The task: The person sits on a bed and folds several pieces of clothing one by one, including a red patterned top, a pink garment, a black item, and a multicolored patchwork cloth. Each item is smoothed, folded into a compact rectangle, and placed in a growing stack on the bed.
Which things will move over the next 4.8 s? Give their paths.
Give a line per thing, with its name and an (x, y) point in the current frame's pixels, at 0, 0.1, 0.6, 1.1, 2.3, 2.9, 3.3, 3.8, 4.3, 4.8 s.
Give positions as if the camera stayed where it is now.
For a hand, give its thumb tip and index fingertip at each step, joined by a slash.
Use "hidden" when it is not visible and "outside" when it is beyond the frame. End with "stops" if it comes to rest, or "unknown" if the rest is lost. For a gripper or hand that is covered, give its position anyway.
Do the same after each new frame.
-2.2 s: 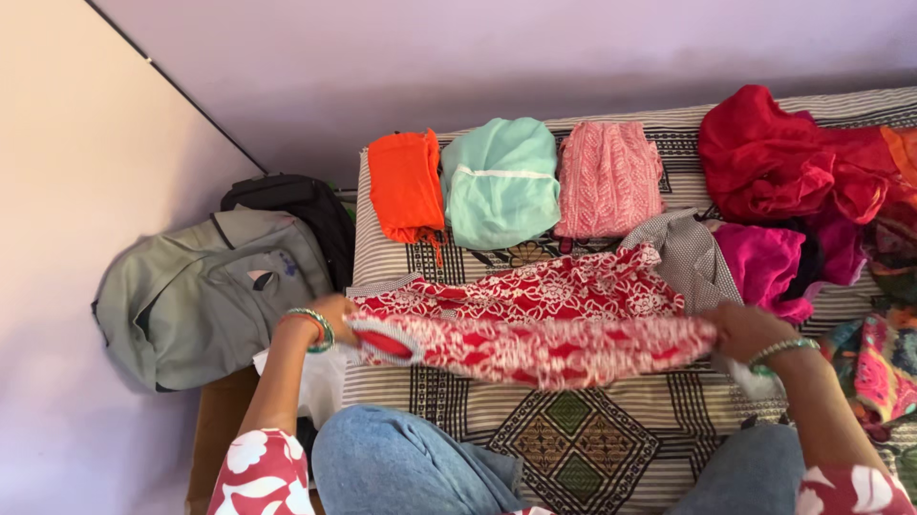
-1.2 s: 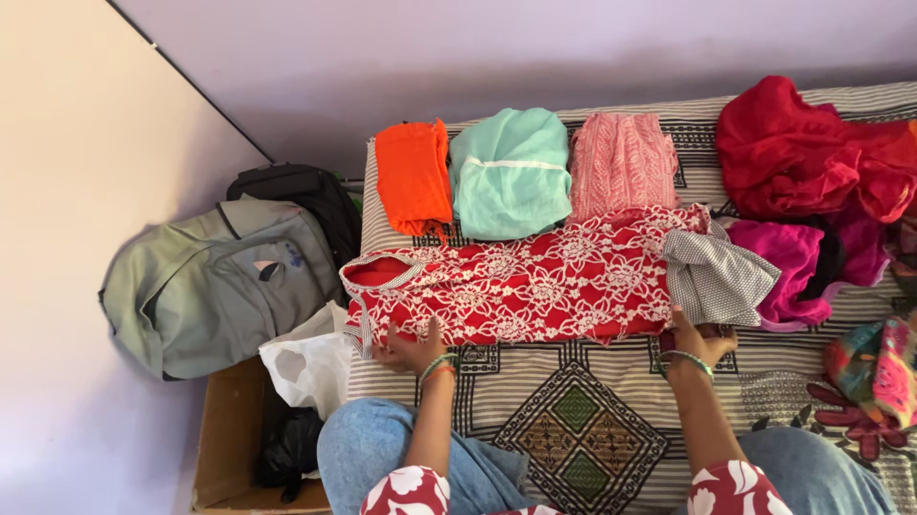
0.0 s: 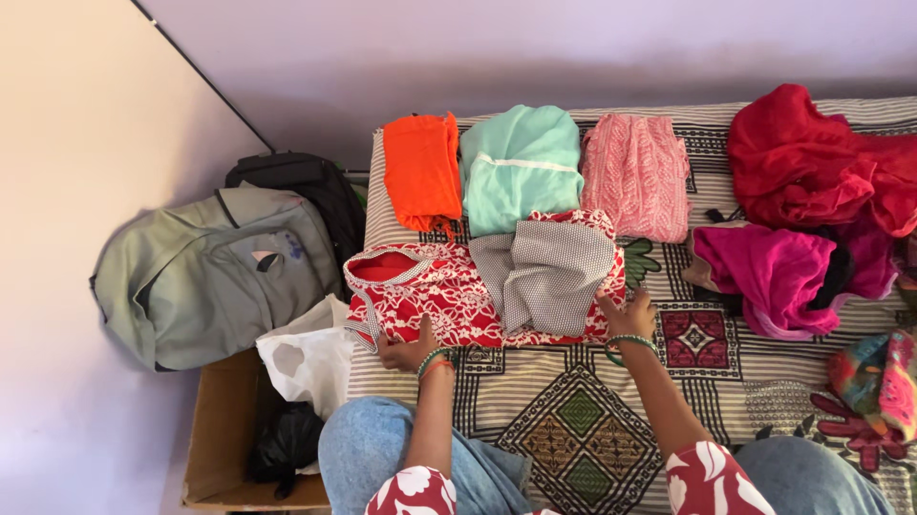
red and white floral top: (490, 286) (491, 286) (550, 288) (598, 297) (531, 291) (536, 286) (536, 286) (533, 289) (532, 289) (530, 302)
left hand: (427, 318)/(382, 336) (431, 317)/(381, 331) (491, 328)/(471, 298) (519, 342)/(513, 338) (485, 305)/(466, 274) (542, 327)/(518, 275) (540, 316)/(515, 275) (532, 314)/(514, 275) (533, 314)/(512, 275) (540, 346)/(510, 289)
right hand: (595, 298)/(638, 283) (591, 298)/(634, 288) (680, 301)/(691, 287) (714, 289)/(741, 268) (529, 303)/(542, 263) (525, 304)/(536, 261) (525, 304)/(536, 261) (523, 306)/(536, 264) (524, 305)/(534, 263) (554, 321)/(575, 281)

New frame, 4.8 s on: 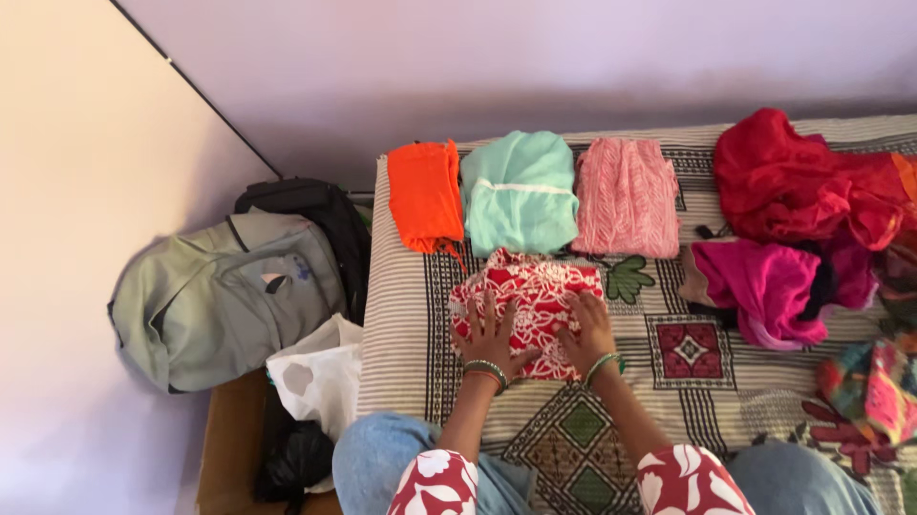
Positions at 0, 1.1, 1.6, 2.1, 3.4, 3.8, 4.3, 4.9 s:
red and white floral top: (530, 312) (523, 345) (533, 349) (545, 373) (533, 301) (462, 285) (451, 292) (452, 294)
left hand: (540, 353)/(511, 299) (491, 349)/(508, 338) (505, 357)/(517, 350) (520, 360)/(518, 349) (496, 311)/(492, 280) (424, 291)/(412, 261) (448, 304)/(420, 272) (453, 299)/(444, 271)
right hand: (553, 329)/(573, 291) (552, 380)/(546, 364) (583, 351)/(588, 335) (566, 378)/(563, 376) (562, 310)/(563, 295) (489, 296)/(491, 284) (469, 309)/(499, 274) (461, 312)/(458, 277)

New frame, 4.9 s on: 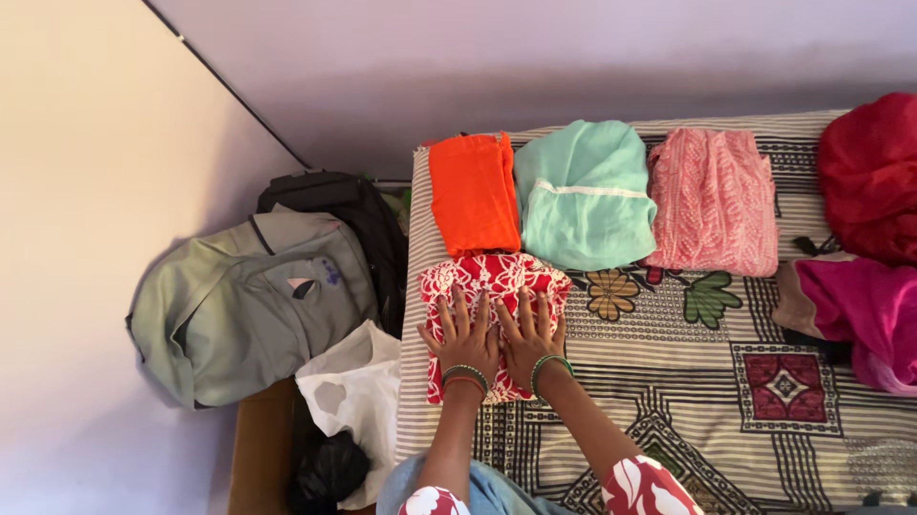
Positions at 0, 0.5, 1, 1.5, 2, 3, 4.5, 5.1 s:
magenta blouse: (864, 312) (864, 312) (864, 312) (864, 312) (864, 312) (864, 312) (697, 389) (722, 397)
left hand: (494, 326)/(484, 294) (491, 324)/(482, 291) (490, 324)/(478, 292) (489, 325)/(473, 291) (597, 380)/(596, 336) (677, 448)/(642, 363) (628, 414)/(599, 351) (630, 445)/(580, 368)
right hand: (503, 341)/(500, 301) (502, 338)/(499, 299) (501, 340)/(496, 300) (539, 375)/(546, 330) (632, 376)/(652, 332) (734, 340)/(763, 315) (566, 423)/(589, 394) (643, 381)/(644, 365)

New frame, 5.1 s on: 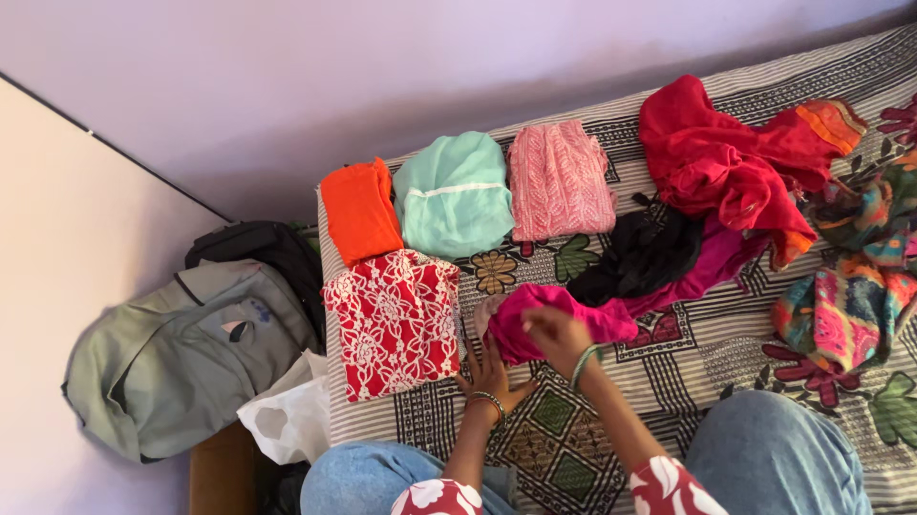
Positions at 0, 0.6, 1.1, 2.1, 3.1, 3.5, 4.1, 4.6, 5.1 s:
magenta blouse: (570, 318) (570, 318) (570, 318) (588, 317) (587, 259) (565, 280) (564, 283) (564, 292) (560, 300)
black cloth: (645, 255) (642, 254) (707, 196) (817, 207) stops
left hand: (539, 389)/(489, 336) (538, 388)/(488, 337) (539, 386)/(487, 336) (539, 386)/(487, 336) (541, 387)/(493, 332) (539, 389)/(492, 334) (539, 389)/(493, 334) (524, 379)/(494, 336) (444, 319)/(429, 299)
right hand: (528, 329)/(529, 316) (594, 305)/(617, 273) (727, 213)/(751, 206) (661, 276)/(678, 260) (636, 227)/(649, 186) (543, 367)/(525, 340) (524, 372)/(535, 340) (542, 346)/(546, 328) (637, 319)/(642, 306)

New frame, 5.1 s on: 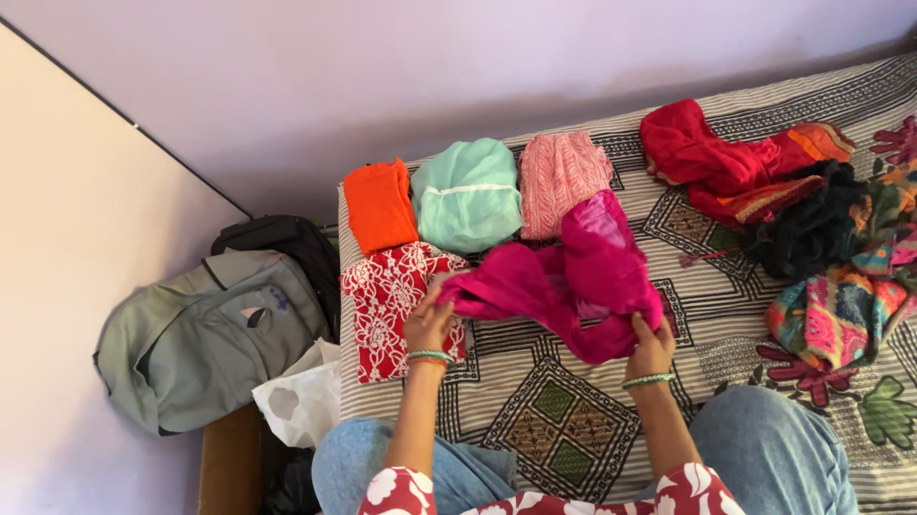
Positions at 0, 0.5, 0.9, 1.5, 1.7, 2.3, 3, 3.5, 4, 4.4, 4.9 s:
magenta blouse: (562, 286) (544, 287) (552, 293) (529, 272) (530, 280) (524, 283) (565, 268) (568, 264) (609, 254) (581, 279) (582, 305)
left hand: (452, 304)/(439, 285) (404, 278)/(373, 251) (427, 255)/(414, 237) (451, 244)/(393, 209) (465, 299)/(405, 275) (427, 313)/(419, 306) (408, 304)/(381, 287) (625, 305)/(574, 271) (624, 225)/(591, 193) (551, 332)/(550, 317) (523, 344)/(514, 345)
right hand: (636, 315)/(641, 303) (656, 291)/(667, 272) (667, 258)/(688, 249) (629, 241)/(675, 222) (599, 299)/(650, 279) (634, 290)/(639, 288) (789, 220)/(799, 211) (727, 203)/(725, 195) (770, 237)/(753, 247) (738, 239)/(742, 233) (768, 234)/(772, 226)

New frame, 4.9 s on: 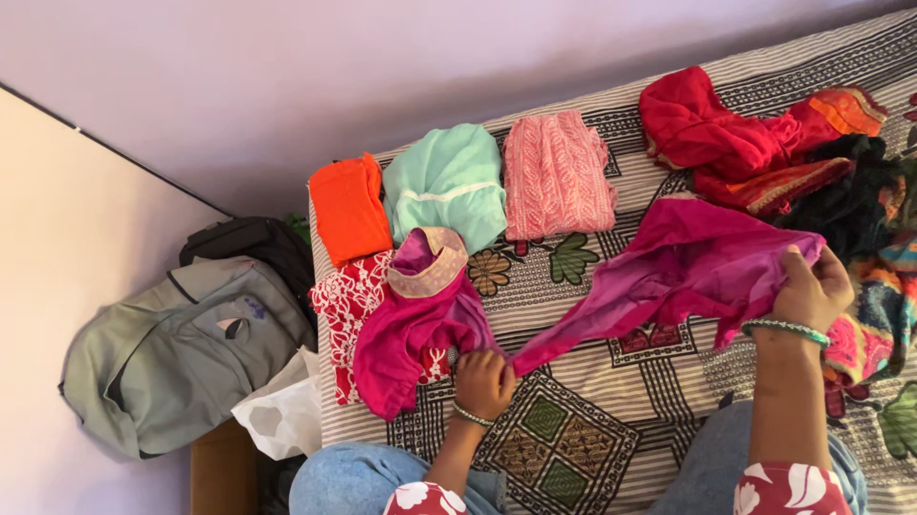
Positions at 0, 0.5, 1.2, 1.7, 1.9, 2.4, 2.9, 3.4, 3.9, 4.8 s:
magenta blouse: (573, 329) (563, 337) (555, 342) (542, 348) (541, 349) (521, 355) (532, 350) (534, 355) (534, 353) (504, 358)
left hand: (512, 366)/(503, 366) (516, 369)/(498, 346) (522, 369)/(498, 339) (475, 353)/(464, 331) (431, 371)/(420, 325) (404, 366)/(408, 338) (386, 362)/(373, 357) (340, 348)/(344, 341) (400, 355)/(354, 334) (403, 354)/(386, 332)
right hand: (789, 244)/(793, 234) (642, 267)/(660, 240) (589, 325)/(608, 284) (588, 322)/(611, 282) (589, 322)/(612, 281) (532, 343)/(537, 308) (480, 377)/(469, 358) (503, 389)/(486, 370) (503, 390)/(487, 369) (444, 301)/(448, 279)

